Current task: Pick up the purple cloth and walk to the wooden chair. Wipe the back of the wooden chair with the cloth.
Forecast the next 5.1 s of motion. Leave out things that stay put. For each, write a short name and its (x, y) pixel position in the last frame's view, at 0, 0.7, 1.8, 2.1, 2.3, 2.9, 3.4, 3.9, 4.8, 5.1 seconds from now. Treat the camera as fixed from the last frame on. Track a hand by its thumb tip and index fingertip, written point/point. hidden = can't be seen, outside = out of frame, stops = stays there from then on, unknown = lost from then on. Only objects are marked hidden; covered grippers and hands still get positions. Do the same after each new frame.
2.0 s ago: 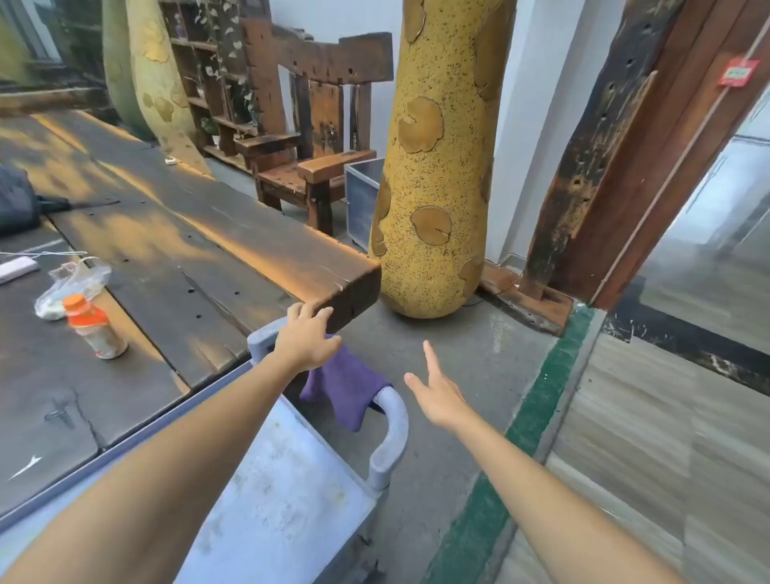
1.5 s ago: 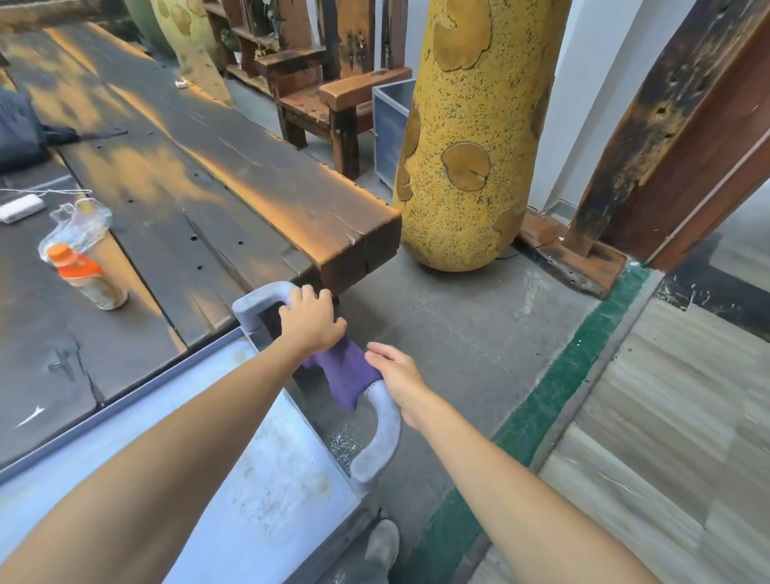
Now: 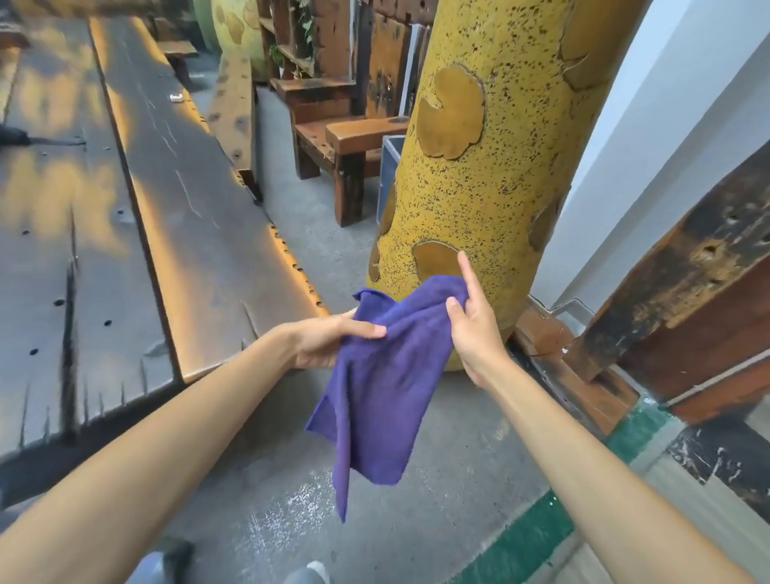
purple cloth: (387, 373) (380, 205) (329, 156) (324, 126) (323, 100) (339, 34) outside outside outside outside
left hand: (385, 335)/(401, 324) (386, 197)/(380, 183) (321, 150)/(319, 149) (304, 123)/(308, 126) (308, 97)/(308, 100) (334, 34)/(330, 37) outside outside outside outside
right hand: (451, 301)/(461, 251) (413, 184)/(417, 180) (342, 152)/(346, 151) (335, 130)/(334, 129) (336, 99)/(336, 101) (359, 38)/(357, 37) outside outside outside outside

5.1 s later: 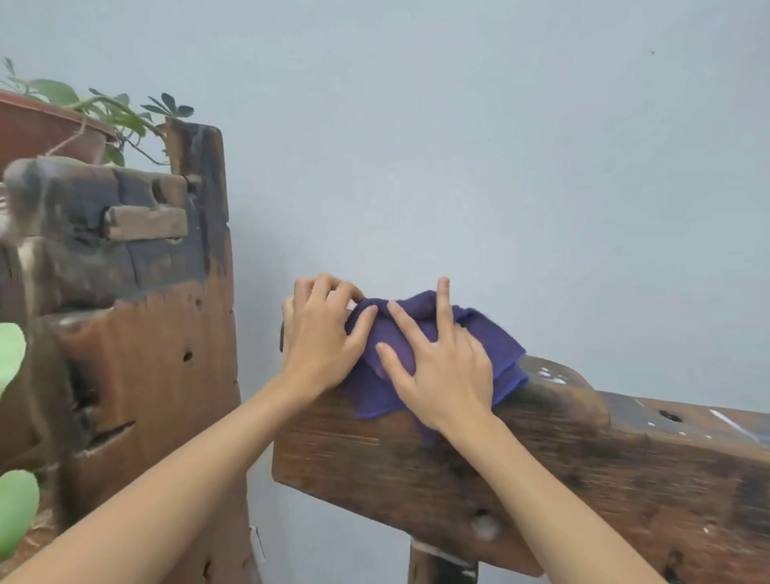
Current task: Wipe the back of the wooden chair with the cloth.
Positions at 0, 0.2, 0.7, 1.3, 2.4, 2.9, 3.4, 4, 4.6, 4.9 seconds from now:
purple cloth: (421, 355) (369, 348) (418, 428) (428, 373) (327, 474) (315, 360) (293, 435) (390, 429) (359, 409) (407, 434)
left hand: (366, 305)/(358, 305) (291, 297)/(304, 305) (283, 309)/(327, 329) (289, 312)/(318, 325) (293, 356)/(325, 365) (244, 361)/(291, 367) (229, 430)/(260, 429) (261, 320)/(282, 293) (312, 313)/(334, 315) (310, 317)/(333, 317)
right hand: (385, 341)/(395, 300) (318, 306)/(343, 292) (384, 439)/(384, 388) (393, 337)/(423, 345) (303, 508)/(272, 467) (283, 391)/(301, 409) (273, 469)/(282, 438) (373, 445)/(379, 393) (329, 431)/(329, 378) (391, 450)/(370, 404)

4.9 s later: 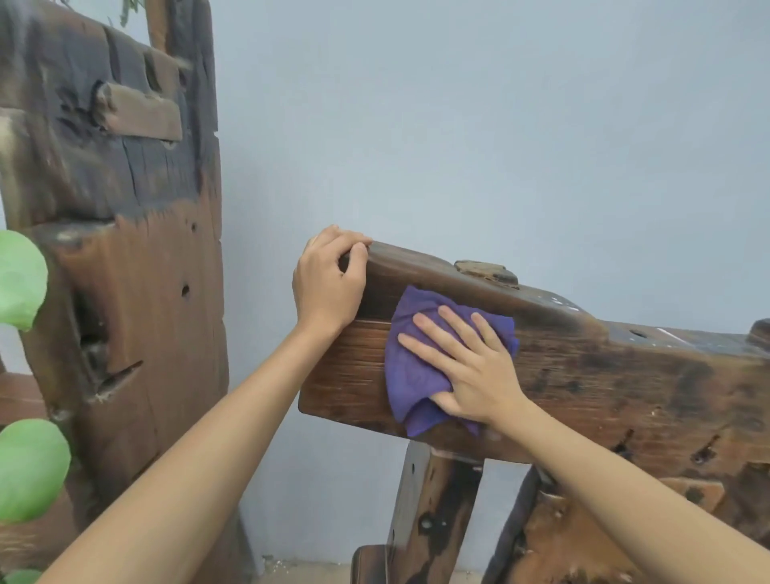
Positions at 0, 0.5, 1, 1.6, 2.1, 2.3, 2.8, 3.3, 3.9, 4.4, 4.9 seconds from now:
purple cloth: (443, 358) (404, 277) (469, 299) (463, 341) (561, 401) (538, 383) (541, 411) (737, 423) (558, 335) (555, 308) (526, 321)
left hand: (353, 245)/(370, 247) (344, 239)/(360, 252) (434, 233)/(407, 246) (443, 235)/(412, 254) (436, 249)/(409, 260) (441, 250)/(415, 255) (487, 261)/(444, 268) (492, 256)/(444, 271) (497, 247)/(452, 278) (518, 244)/(458, 266) (496, 231)/(464, 268)
right hand: (424, 373)/(406, 332) (399, 234)/(402, 260) (445, 306)/(455, 254) (430, 341)/(487, 300) (542, 404)/(568, 365) (545, 362)/(585, 363) (530, 422)/(523, 389) (738, 409)/(754, 432) (534, 346)/(558, 297) (548, 302)/(527, 291) (522, 305)/(492, 270)

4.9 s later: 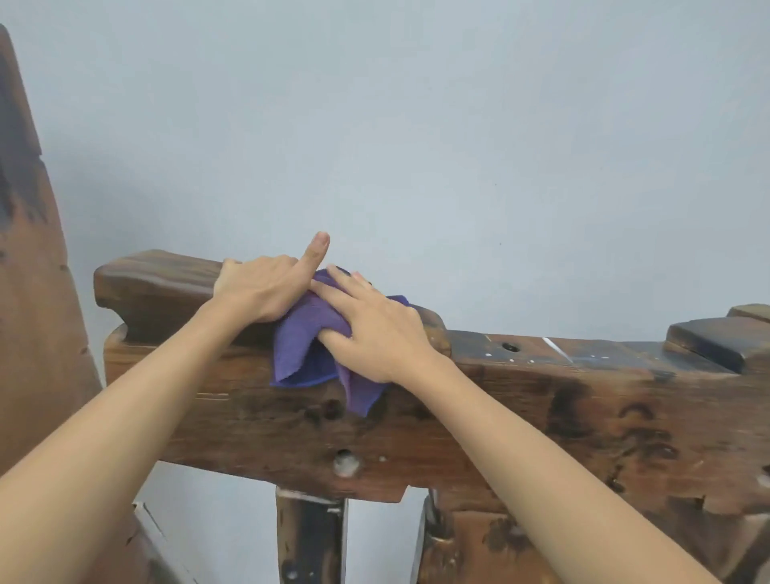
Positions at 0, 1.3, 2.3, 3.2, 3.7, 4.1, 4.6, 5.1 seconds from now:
purple cloth: (339, 340) (505, 370) (588, 339) (600, 345) (473, 335) (632, 366) (503, 377) (608, 423)
left hand: (312, 239)/(299, 283) (339, 274)/(291, 281) (460, 297)/(422, 320) (462, 298)/(420, 327) (434, 293)/(412, 313) (429, 301)/(412, 314) (416, 303)/(409, 309) (429, 296)/(412, 311)
right hand: (324, 322)/(304, 283) (470, 386)/(497, 323) (575, 327)/(582, 346) (592, 328)/(601, 350) (455, 317)/(462, 343) (628, 334)/(634, 362) (489, 389)/(486, 347) (582, 401)/(659, 402)

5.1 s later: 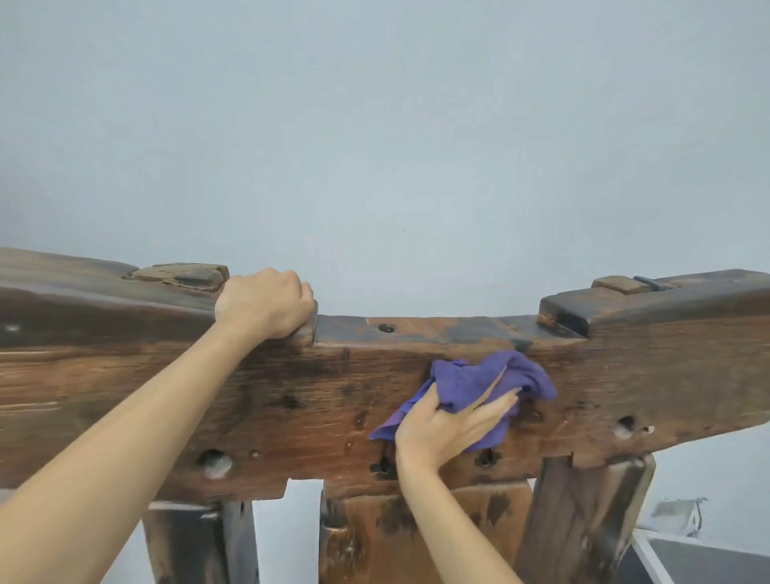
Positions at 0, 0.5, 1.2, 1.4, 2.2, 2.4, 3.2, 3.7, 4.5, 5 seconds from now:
purple cloth: (469, 394) (425, 432) (466, 365) (440, 367) (675, 331) (764, 305) (653, 303) (657, 295) (762, 393) (495, 442)
left hand: (300, 281)/(287, 297) (299, 289)/(288, 295) (409, 293)/(397, 325) (413, 285)/(397, 315) (436, 310)/(425, 329) (603, 276)/(594, 304) (564, 261)/(572, 300) (436, 309)/(412, 318) (442, 307)/(423, 331) (443, 310)/(422, 330)
right hand: (448, 376)/(512, 369) (420, 446)/(407, 405) (441, 401)/(433, 329) (414, 391)/(413, 337) (660, 338)/(663, 299) (757, 308)/(762, 267) (644, 299)/(602, 283) (634, 262)/(623, 292) (748, 386)/(769, 373) (486, 461)/(471, 432)

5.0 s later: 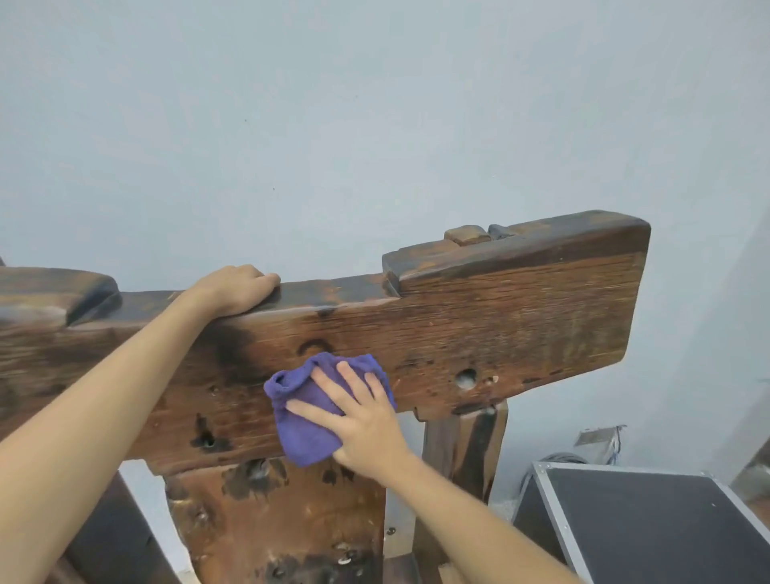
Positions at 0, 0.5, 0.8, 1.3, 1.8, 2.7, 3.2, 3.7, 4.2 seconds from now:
purple cloth: (325, 406) (590, 279) (410, 359) (560, 330) (411, 342) (70, 401) (335, 265) (76, 330) (25, 465)
left hand: (271, 275)/(260, 298) (274, 274)/(262, 301) (274, 275)/(261, 300) (277, 275)/(257, 300) (273, 271)/(259, 296) outside outside outside outside
right hand: (318, 424)/(293, 399) (562, 292)/(598, 270) (376, 375)/(402, 339) (550, 352)/(557, 315) (357, 343)/(427, 331) (71, 415)/outside (322, 265)/(350, 281) (55, 347)/(34, 289) (39, 482)/outside

